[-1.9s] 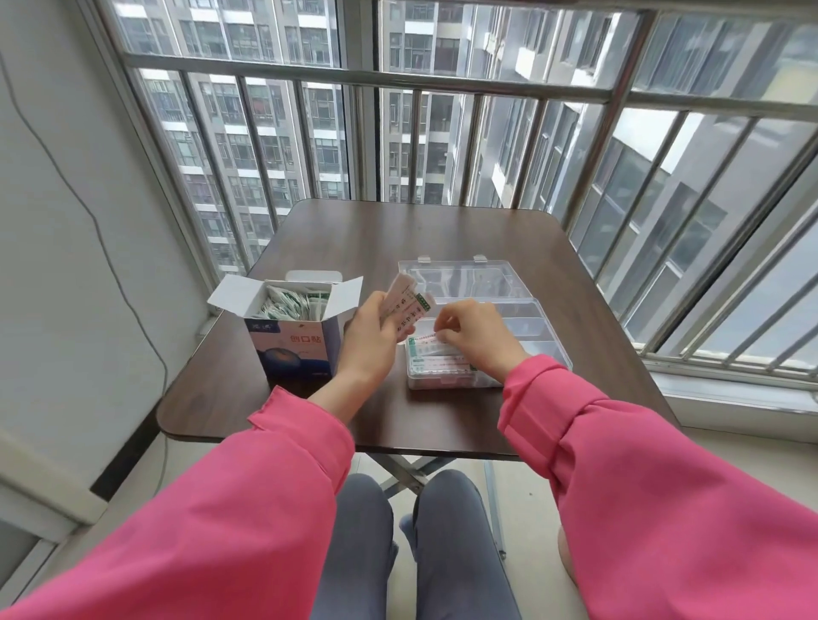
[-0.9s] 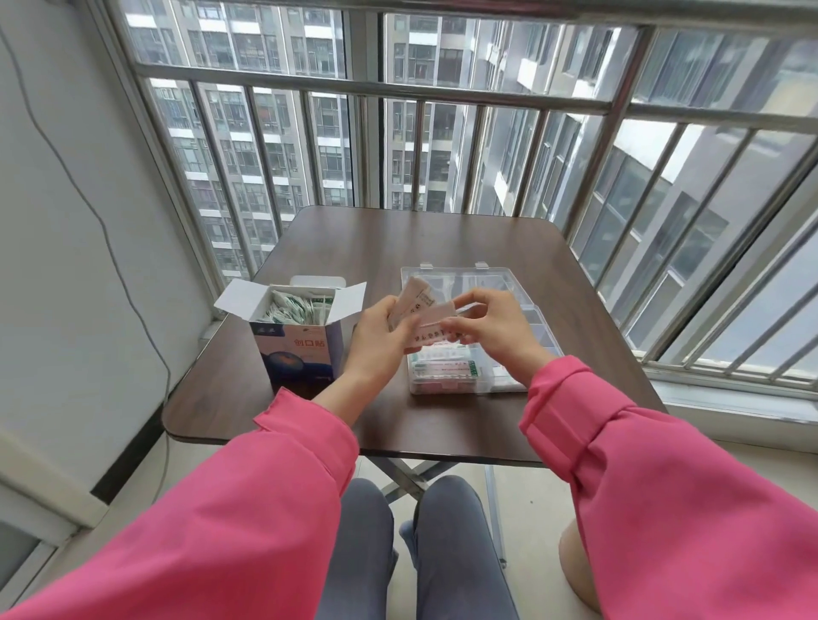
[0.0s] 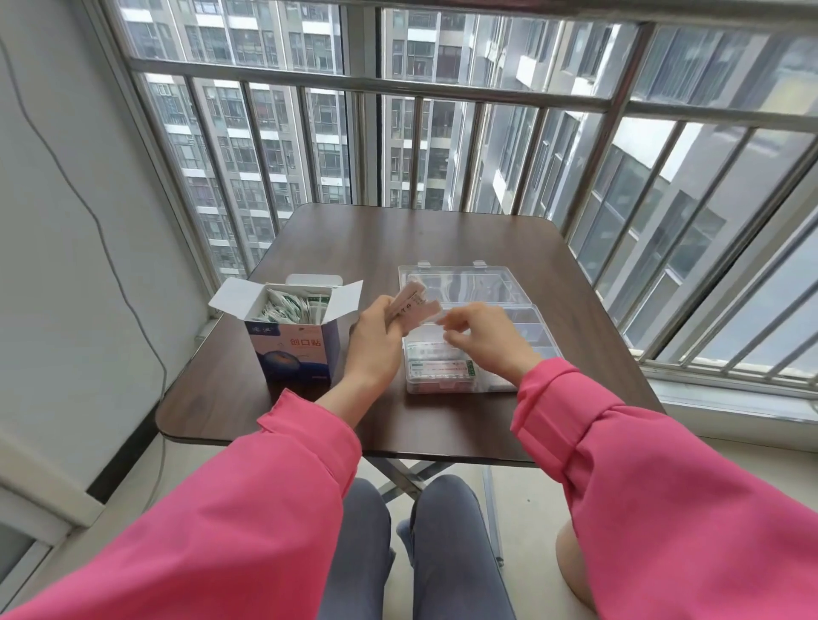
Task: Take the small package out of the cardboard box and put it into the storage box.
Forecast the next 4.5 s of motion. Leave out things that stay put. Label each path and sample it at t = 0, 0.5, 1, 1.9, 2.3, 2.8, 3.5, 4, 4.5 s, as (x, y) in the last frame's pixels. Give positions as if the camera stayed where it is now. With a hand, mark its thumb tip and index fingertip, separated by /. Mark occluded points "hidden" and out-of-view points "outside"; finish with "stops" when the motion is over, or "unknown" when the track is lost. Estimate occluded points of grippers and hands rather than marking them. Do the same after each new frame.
bunch of wrapped bandages: (410, 307) (414, 292) (404, 293) (418, 296) (404, 292) (433, 310) (436, 336) (441, 345) (441, 346)
white and green bandage packet: hidden (436, 323) (434, 337) (438, 348) hidden hidden hidden hidden hidden
white and green bandage packet: hidden hidden hidden (438, 320) (433, 340) (438, 348) hidden hidden hidden
left hand: (403, 314)/(411, 312) (404, 301)/(415, 310) (392, 304)/(400, 312) (406, 301)/(415, 313) (389, 297)/(401, 308) (430, 313)/(441, 313) (422, 319)/(428, 318) (433, 336)/(413, 324) (403, 325)/(403, 310)
right hand: (449, 331)/(439, 322) (451, 315)/(451, 311) (454, 328)/(450, 322) (452, 315)/(457, 305) (456, 336)/(447, 335) (443, 290)/(442, 311) (453, 336)/(452, 333) (461, 329)/(459, 322) (462, 332)/(459, 327)

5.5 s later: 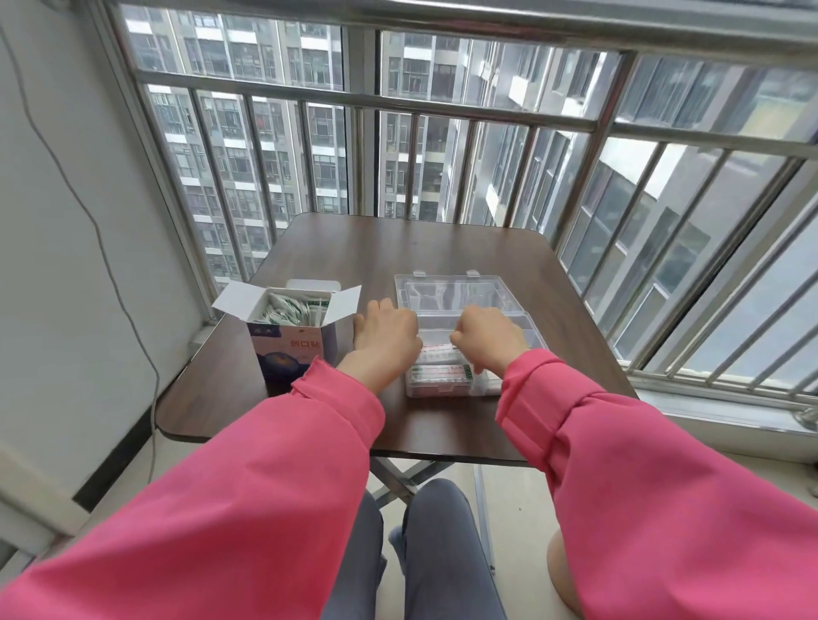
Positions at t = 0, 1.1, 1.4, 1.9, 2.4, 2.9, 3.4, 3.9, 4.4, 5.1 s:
bunch of wrapped bandages: hidden hidden hidden hidden hidden (328, 262) (431, 299) (468, 304) (432, 287) (414, 299)
white and green bandage packet: hidden hidden hidden hidden hidden hidden hidden hidden (466, 323) (441, 332)
left hand: (410, 329)/(409, 320) (301, 309)/(301, 290) (283, 307)/(292, 306) (277, 313)/(284, 309) (280, 314)/(284, 308) (277, 259)/(295, 235) (436, 295)/(449, 314) (466, 306)/(480, 299) (440, 299)/(446, 301) (414, 302)/(416, 317)
right hand: (462, 332)/(465, 341) (330, 279)/(320, 283) (316, 296)/(317, 292) (315, 289)/(314, 291) (308, 301)/(305, 299) (353, 243)/(339, 238) (455, 287)/(453, 281) (491, 308)/(495, 308) (487, 307)/(490, 305) (461, 333)/(460, 322)

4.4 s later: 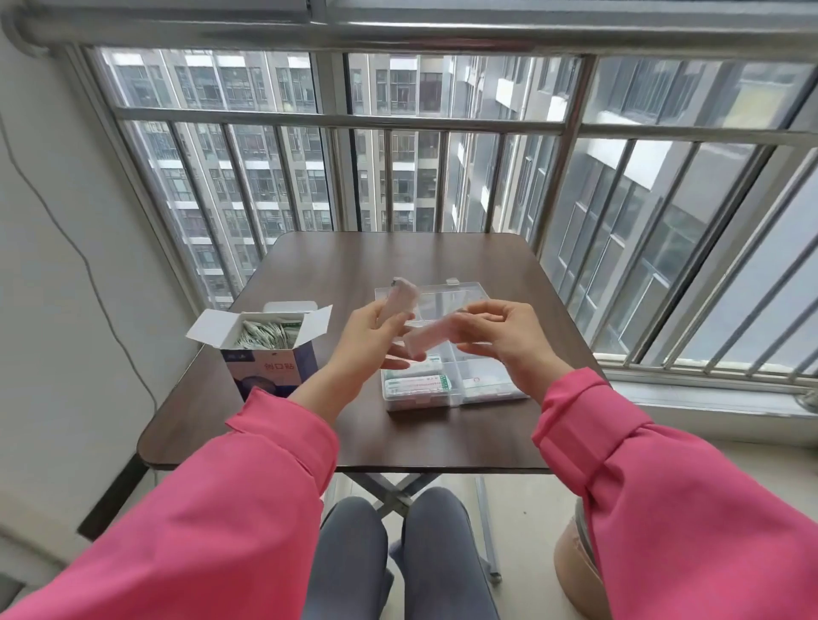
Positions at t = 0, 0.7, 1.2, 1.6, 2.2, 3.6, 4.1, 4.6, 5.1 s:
bunch of wrapped bandages: (399, 302) (385, 314) (388, 326) (390, 323) (397, 320) (375, 319) (377, 313) (384, 320) (394, 333)
white and green bandage packet: (432, 335) (415, 344) (406, 360) (413, 362) hidden hidden hidden hidden hidden
white and green bandage packet: hidden hidden hidden hidden (407, 337) (407, 361) (408, 362) hidden hidden
white and green bandage packet: hidden hidden hidden hidden hidden hidden (398, 321) (408, 357) (406, 360)
left hand: (407, 313)/(414, 314) (385, 317)/(388, 331) (378, 335)/(384, 342) (397, 335)/(405, 333) (402, 318)/(411, 323) (381, 325)/(386, 331) (372, 309)/(389, 329) (381, 322)/(389, 318) (395, 335)/(390, 323)
right hand: (453, 318)/(457, 316) (435, 343)/(434, 333) (416, 357)/(411, 351) (409, 328)/(406, 314) (418, 324)/(419, 313) (413, 347)/(407, 348) (418, 316)/(420, 312) (425, 351)/(421, 346) (420, 314)/(414, 325)

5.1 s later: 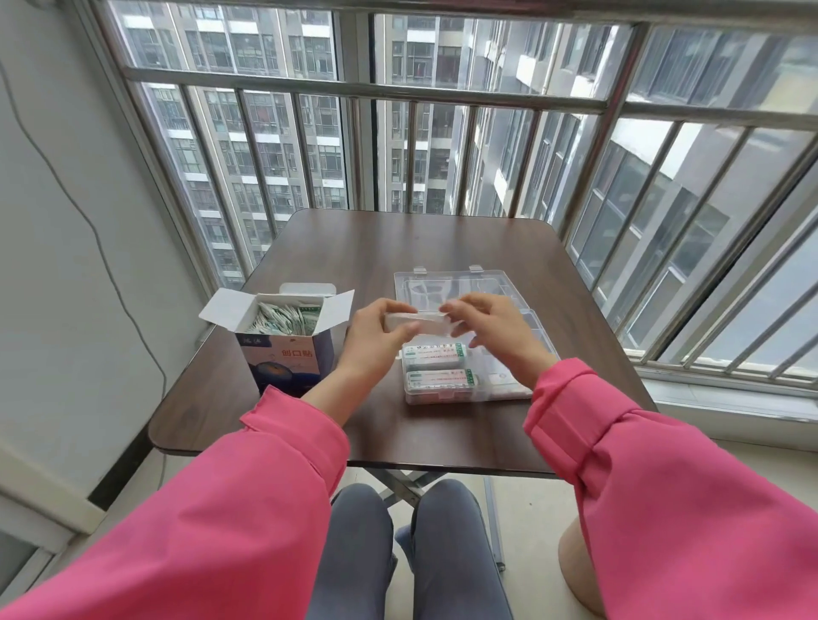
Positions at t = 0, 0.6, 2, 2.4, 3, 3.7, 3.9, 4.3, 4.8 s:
bunch of wrapped bandages: (419, 323) (434, 340) hidden hidden hidden hidden hidden hidden hidden
bunch of wrapped bandages: hidden hidden hidden hidden (291, 296) (366, 303) (388, 303) (394, 308) (384, 299)
left hand: (421, 325)/(416, 312) (415, 335)/(425, 327) (296, 355)/(291, 278) (289, 347)/(285, 296) (272, 349)/(276, 296) (363, 296)/(383, 313) (384, 306)/(395, 317) (393, 311)/(403, 312) (389, 309)/(389, 305)
right hand: (449, 304)/(441, 315) (448, 341)/(446, 333) (321, 298)/(317, 298) (311, 309)/(315, 302) (303, 270)/(310, 272) (369, 297)/(380, 276) (388, 313)/(406, 283) (407, 321)/(420, 291) (426, 316)/(430, 291)

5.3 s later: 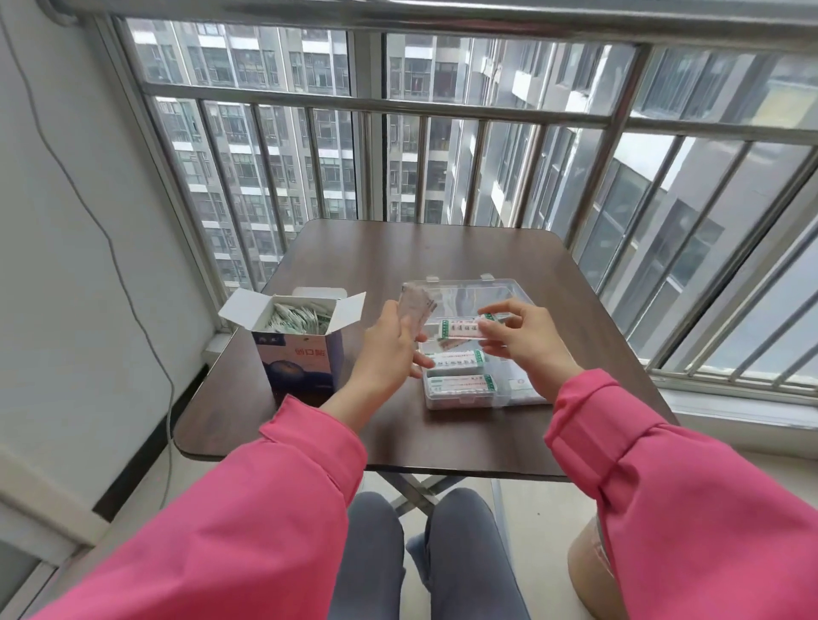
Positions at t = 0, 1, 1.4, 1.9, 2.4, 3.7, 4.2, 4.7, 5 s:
bunch of wrapped bandages: (414, 308) (412, 309) (410, 309) (431, 320) (409, 315) (422, 314) (414, 307) (434, 319) (435, 325)
white and green bandage packet: (467, 329) (451, 341) (446, 358) (456, 359) (456, 359) hidden hidden hidden hidden
white and green bandage packet: hidden hidden hidden hidden (457, 315) (459, 358) hidden hidden hidden
white and green bandage packet: hidden hidden hidden hidden hidden (437, 333) (450, 355) (463, 356) (463, 356)
left hand: (406, 311)/(412, 316) (401, 312)/(410, 316) (399, 314)/(412, 315) (445, 324)/(445, 315) (406, 317)/(410, 316) (421, 312)/(430, 318) (409, 305)/(416, 311) (432, 318)/(440, 329) (436, 322)/(447, 326)
right hand: (480, 324)/(478, 317) (460, 337)/(467, 338) (453, 351)/(456, 349) (449, 319)/(454, 315) (480, 305)/(481, 307) (444, 320)/(451, 312) (456, 345)/(463, 346) (452, 306)/(450, 320) (453, 315)/(454, 320)

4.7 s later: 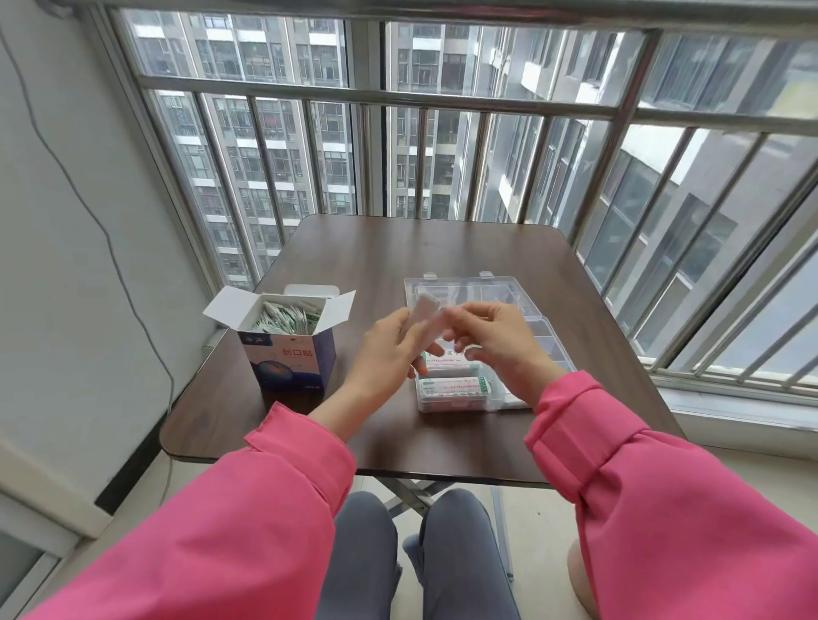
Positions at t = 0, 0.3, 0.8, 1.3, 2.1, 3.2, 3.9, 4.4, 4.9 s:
bunch of wrapped bandages: (426, 320) (426, 326) (405, 315) (397, 308) (421, 319) (448, 336) (448, 353) (447, 358) (434, 363)
white and green bandage packet: hidden hidden (438, 334) (439, 329) (444, 353) (452, 360) hidden hidden hidden
left hand: (423, 319)/(432, 330) (428, 323)/(439, 327) (421, 317)/(427, 322) (423, 335)/(415, 320) (425, 339)/(416, 328) (435, 335)/(432, 331) (435, 346)/(429, 342) (435, 351)/(430, 342) (361, 308)/(363, 271)
right hand: (445, 306)/(442, 321) (446, 316)/(446, 321) (458, 312)/(464, 314) (457, 334)/(460, 319) (458, 354)/(455, 354) (473, 336)/(469, 323) (465, 348)/(466, 348) (459, 353)/(464, 350) (415, 304)/(411, 281)

